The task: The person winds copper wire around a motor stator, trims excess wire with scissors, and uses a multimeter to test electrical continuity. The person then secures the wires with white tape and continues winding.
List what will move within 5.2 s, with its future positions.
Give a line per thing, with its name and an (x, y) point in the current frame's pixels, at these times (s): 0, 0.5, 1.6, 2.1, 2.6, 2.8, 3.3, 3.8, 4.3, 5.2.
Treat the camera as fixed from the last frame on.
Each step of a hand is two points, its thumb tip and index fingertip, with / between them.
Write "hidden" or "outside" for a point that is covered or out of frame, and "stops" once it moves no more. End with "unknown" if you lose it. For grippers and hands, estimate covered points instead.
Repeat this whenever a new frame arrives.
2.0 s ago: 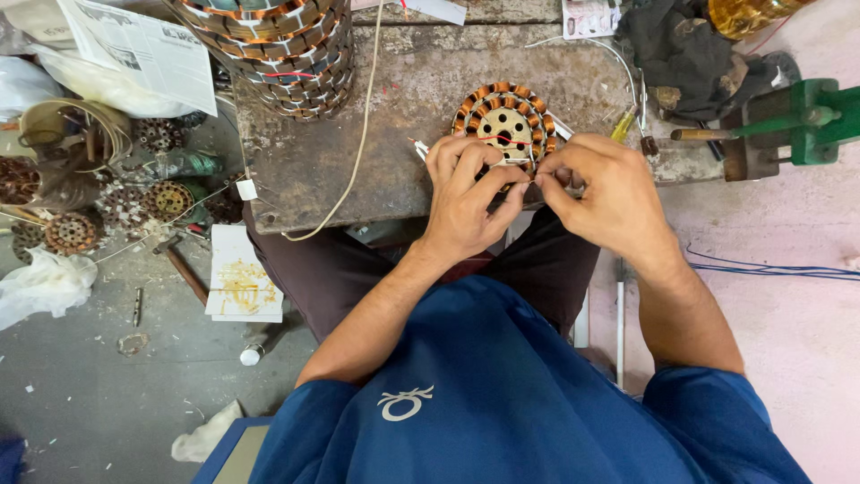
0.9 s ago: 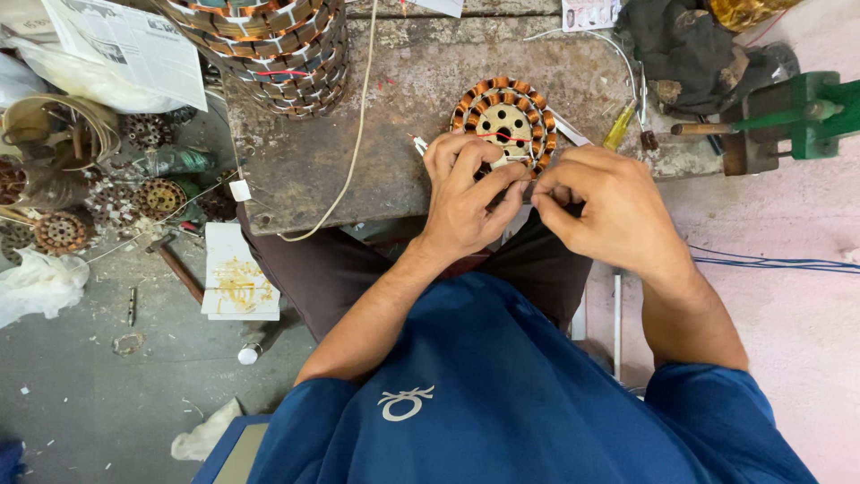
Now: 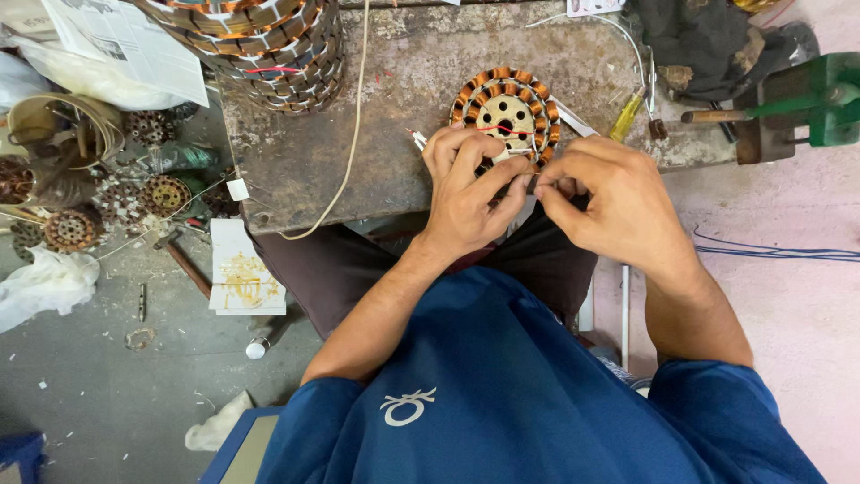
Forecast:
copper-wound stator with red and white leads: (505, 120) (507, 117) (508, 115) (505, 118) (505, 119) (506, 119) (509, 119) (514, 119) (523, 124) (529, 127)
blue-handled scissors: (591, 134) (591, 134) (591, 134) (591, 134) (591, 134) (591, 134) (591, 134) (602, 146) (610, 155) (570, 278)
right hand: (544, 190)/(549, 182) (547, 189)/(555, 183) (547, 162)/(554, 157) (548, 181)/(554, 174) (547, 177)/(551, 170) (546, 168)/(550, 163) (549, 171)/(554, 165) (544, 161)/(551, 151) (616, 198)/(634, 164) (616, 317)/(562, 337)

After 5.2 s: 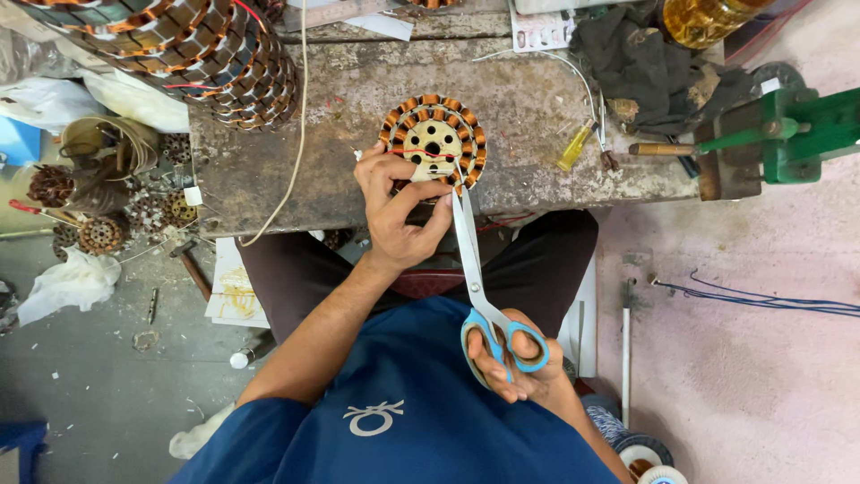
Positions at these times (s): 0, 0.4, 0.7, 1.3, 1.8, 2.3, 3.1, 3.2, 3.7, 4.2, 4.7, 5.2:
copper-wound stator with red and white leads: (433, 144) (431, 142) (422, 142) (411, 144) (409, 140) (415, 141) (407, 162) stops
blue-handled scissors: (477, 293) (476, 291) (507, 269) (583, 119) stops
left hand: (448, 200)/(442, 190) (448, 198)/(443, 190) (443, 198)/(436, 188) (439, 194)/(431, 186) (438, 193)/(432, 182) (442, 190)/(435, 179) (339, 189)/(335, 149) (333, 175)/(322, 141) (411, 288)/(424, 279) (433, 279)/(452, 272) (459, 113)/(531, 69) unknown
right hand: (525, 338)/(474, 355) (526, 333)/(483, 351) (520, 321)/(495, 313) (493, 196)/(465, 174) (461, 205)/(441, 188) (446, 195)/(461, 182) (457, 254)/(464, 254) (460, 246)/(467, 242) (475, 170)/(467, 153) (475, 172)/(473, 172) (492, 212)/(481, 209) (509, 205)/(498, 209)

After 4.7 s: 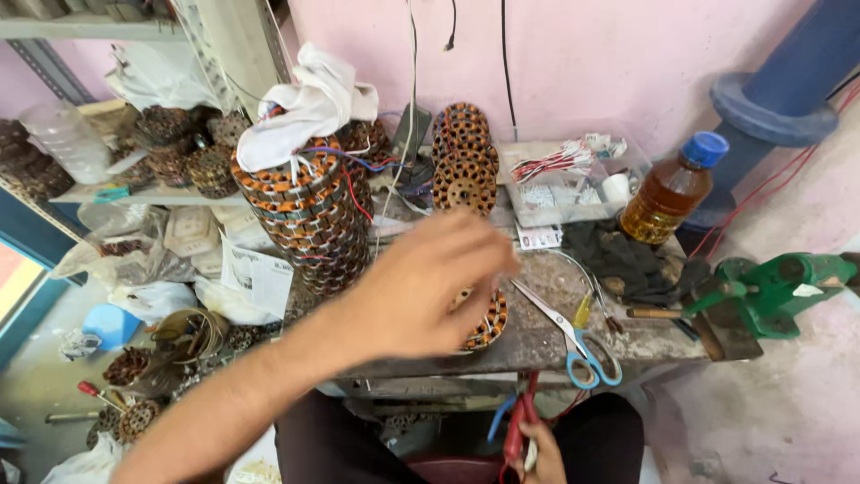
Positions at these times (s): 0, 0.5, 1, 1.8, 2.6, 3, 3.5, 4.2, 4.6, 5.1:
copper-wound stator with red and white leads: (477, 315) (477, 315) (477, 315) (477, 315) (460, 309) (456, 305) (456, 308) (454, 308) (454, 309) (450, 319)
pliers with blue and red handles: (516, 410) hidden hidden (414, 414) (381, 393) (377, 376) (379, 374) (377, 374) (379, 374) (371, 356)
red-handled electrode probe with red wire: (528, 414) hidden hidden (423, 412) (457, 374) (475, 369) (477, 372) (480, 374) (480, 373) (555, 354)
right hand: (517, 415)/(507, 413) (529, 402)/(521, 408) (537, 424)/(527, 429) (417, 438)/(409, 432) (423, 384)/(432, 374) (434, 374)/(441, 369) (437, 379)/(443, 377) (441, 381)/(448, 375) (441, 378)/(446, 374) (547, 375)/(567, 355)

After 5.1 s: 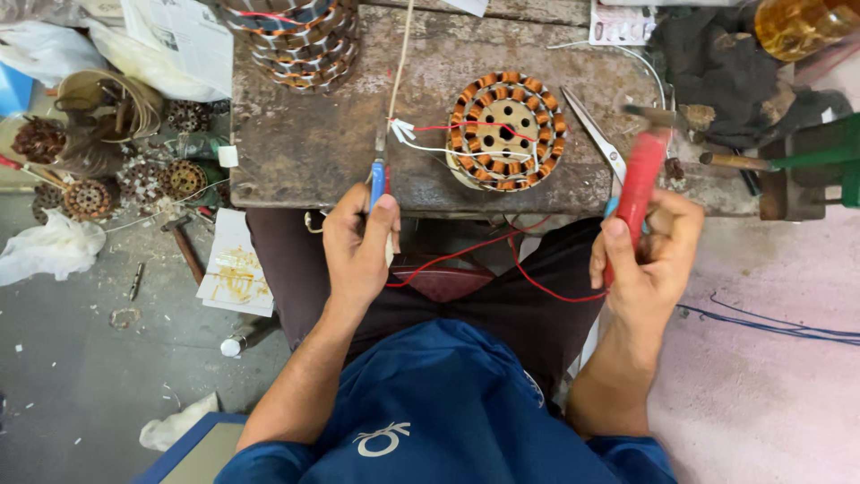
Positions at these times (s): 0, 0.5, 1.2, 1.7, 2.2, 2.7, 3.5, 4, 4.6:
red-handled electrode probe with red wire: (636, 195) (628, 181) (542, 98) (514, 104) (546, 94) (562, 94) (579, 197) (579, 196) (595, 194)
right hand: (616, 220)/(649, 197) (616, 209)/(636, 181) (531, 137)/(567, 81) (531, 135)/(551, 79) (538, 136)/(563, 71) (552, 134)/(598, 62) (561, 218)/(592, 177) (561, 217)/(593, 176) (580, 212)/(625, 175)

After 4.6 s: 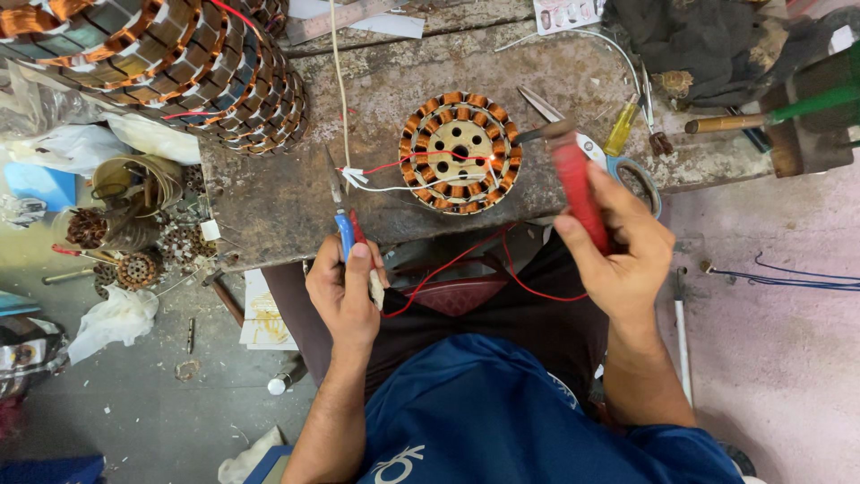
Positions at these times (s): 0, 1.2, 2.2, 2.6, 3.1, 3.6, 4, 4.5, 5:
red-handled electrode probe with red wire: (579, 195) (562, 204) (557, 207) (560, 207) (559, 229) (542, 236) stops
right hand: (566, 217)/(607, 169) (545, 226)/(573, 180) (539, 225)/(567, 181) (542, 225)/(571, 181) (540, 241)/(572, 209) (525, 243)/(549, 224) (524, 239)/(541, 225) stops

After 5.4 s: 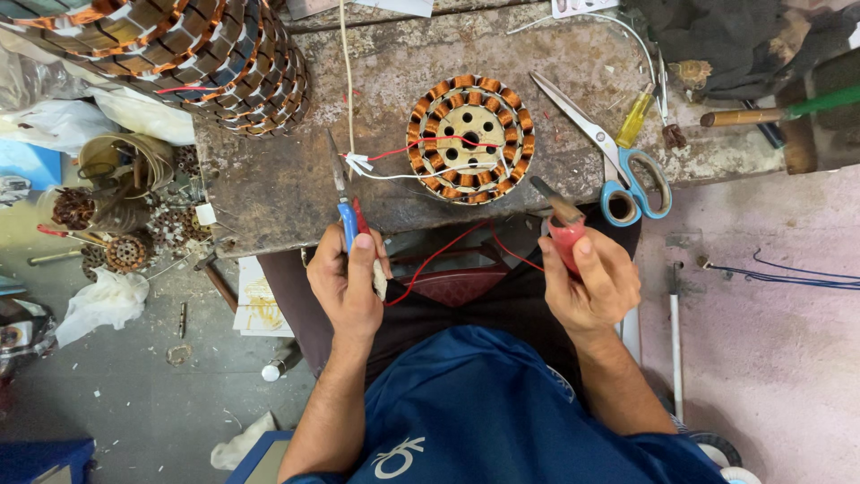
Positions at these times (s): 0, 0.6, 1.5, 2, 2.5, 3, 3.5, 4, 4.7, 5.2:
red-handled electrode probe with red wire: (570, 243) (547, 227) (548, 227) (578, 245) (548, 228) (549, 229) (553, 247) (557, 235) (580, 233) (556, 236)
right hand: (542, 239)/(582, 239) (528, 228)/(553, 218) (529, 230)/(554, 218) (544, 241)/(593, 241) (526, 231)/(555, 220) (527, 232)/(557, 219) (533, 250)/(571, 241) (536, 246)/(571, 216) (554, 244)/(599, 217) (535, 246)/(571, 220)

